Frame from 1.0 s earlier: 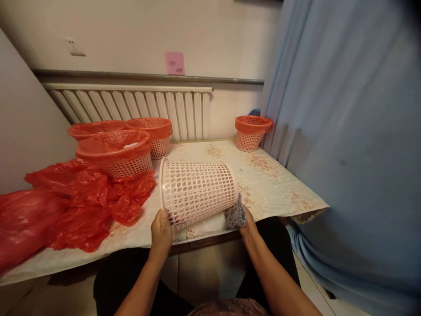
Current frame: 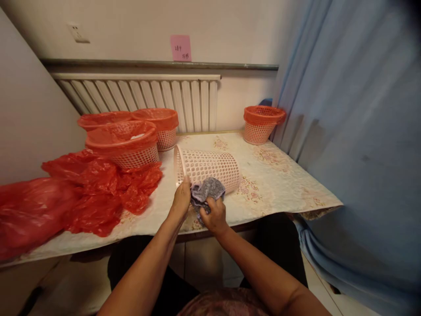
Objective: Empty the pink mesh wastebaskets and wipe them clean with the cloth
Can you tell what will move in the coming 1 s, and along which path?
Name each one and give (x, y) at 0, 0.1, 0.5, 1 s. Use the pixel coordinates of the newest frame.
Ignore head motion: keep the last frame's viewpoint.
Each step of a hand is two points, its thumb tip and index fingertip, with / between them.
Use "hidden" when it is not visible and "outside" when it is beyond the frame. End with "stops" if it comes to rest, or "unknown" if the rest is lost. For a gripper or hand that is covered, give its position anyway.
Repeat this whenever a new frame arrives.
unlined pink mesh wastebasket: (207, 170) (206, 172) (202, 175) (205, 184)
gray-purple cloth: (208, 192) (215, 197) (217, 213) (251, 196)
left hand: (187, 174)/(198, 184) (188, 174)/(199, 183) (208, 183)/(212, 191) (235, 210)/(243, 203)
right hand: (204, 207)/(201, 202) (211, 207)/(210, 202) (218, 205)/(217, 202) (248, 198)/(251, 191)

